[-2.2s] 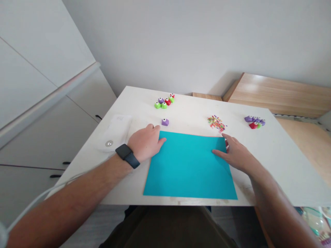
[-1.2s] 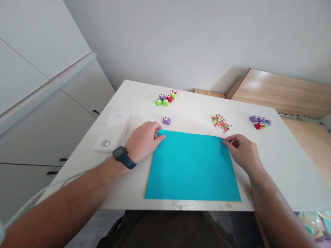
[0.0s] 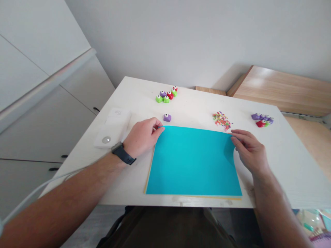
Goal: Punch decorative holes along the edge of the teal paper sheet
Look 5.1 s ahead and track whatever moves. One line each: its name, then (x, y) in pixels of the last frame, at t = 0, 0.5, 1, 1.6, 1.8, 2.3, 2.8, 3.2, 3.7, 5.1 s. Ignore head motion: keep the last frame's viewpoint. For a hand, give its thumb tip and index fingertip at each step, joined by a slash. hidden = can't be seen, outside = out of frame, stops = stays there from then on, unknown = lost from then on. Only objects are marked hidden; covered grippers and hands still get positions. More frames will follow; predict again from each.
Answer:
teal paper sheet: (195, 159) (195, 161) (193, 162) (191, 165) (193, 165) (195, 164) (196, 163) stops
purple craft punch: (167, 118) (167, 118) (167, 118) (168, 118) (174, 116) (188, 129) (191, 128) (192, 129) (189, 130) (176, 124)
left hand: (164, 128)/(162, 129) (169, 132)/(164, 132) (167, 134)/(164, 135) (167, 133)/(162, 137) (168, 133)/(163, 137) (171, 134)/(165, 138) (171, 133)/(163, 139) (170, 134)/(164, 139) (172, 137)/(165, 140) (173, 135)/(165, 142)
right hand: (233, 139)/(229, 135) (231, 140)/(228, 137) (212, 132)/(214, 124) (166, 118)/(168, 116) (173, 117)/(175, 113) (190, 132)/(190, 126) (193, 129)/(191, 121) (191, 132)/(189, 124) (187, 136)/(187, 124) (177, 129)/(169, 118)

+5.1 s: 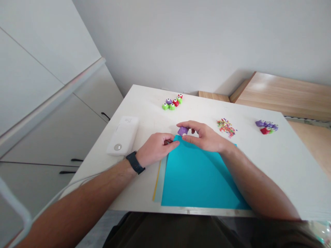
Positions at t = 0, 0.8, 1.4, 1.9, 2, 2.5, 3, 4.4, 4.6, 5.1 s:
purple craft punch: (183, 132) (180, 136) stops
left hand: (180, 143)/(173, 149) (181, 143)/(177, 142) (181, 143)/(177, 138) (182, 144)/(178, 139) stops
right hand: (184, 137)/(177, 126) (181, 143)/(174, 132) (181, 143)/(173, 132) (180, 143)/(173, 134) (180, 144)/(173, 134) (181, 144)/(174, 134) (180, 144)/(176, 135) (180, 143)/(176, 137) stops

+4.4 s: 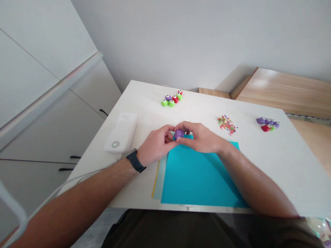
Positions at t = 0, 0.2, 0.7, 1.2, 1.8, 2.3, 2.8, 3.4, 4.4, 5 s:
left hand: (182, 141)/(178, 133) (182, 141)/(178, 133) (183, 141)/(178, 133) (183, 142)/(178, 134) (183, 143)/(178, 133) (186, 148)/(179, 134) (186, 147)/(178, 136) (185, 146)/(177, 138) (178, 140)/(179, 137) (176, 141)/(179, 136)

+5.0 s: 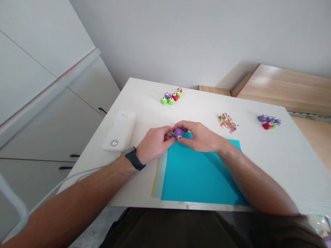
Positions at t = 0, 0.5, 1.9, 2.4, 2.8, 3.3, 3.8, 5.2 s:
right hand: (181, 140)/(173, 132) (182, 139)/(176, 131) (184, 136)/(179, 133) (184, 138)/(181, 135) (183, 138)/(180, 135) (184, 139)/(181, 136) (184, 138)/(180, 134) (183, 140)/(179, 133)

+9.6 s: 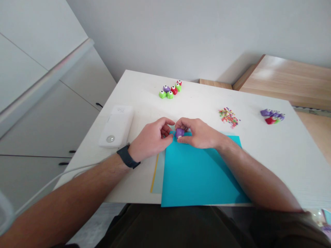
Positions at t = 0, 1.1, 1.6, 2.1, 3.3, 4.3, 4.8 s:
left hand: (174, 136)/(176, 126) (175, 136)/(175, 125) (175, 136)/(176, 125) (176, 135)/(176, 125) (184, 142)/(179, 130) stops

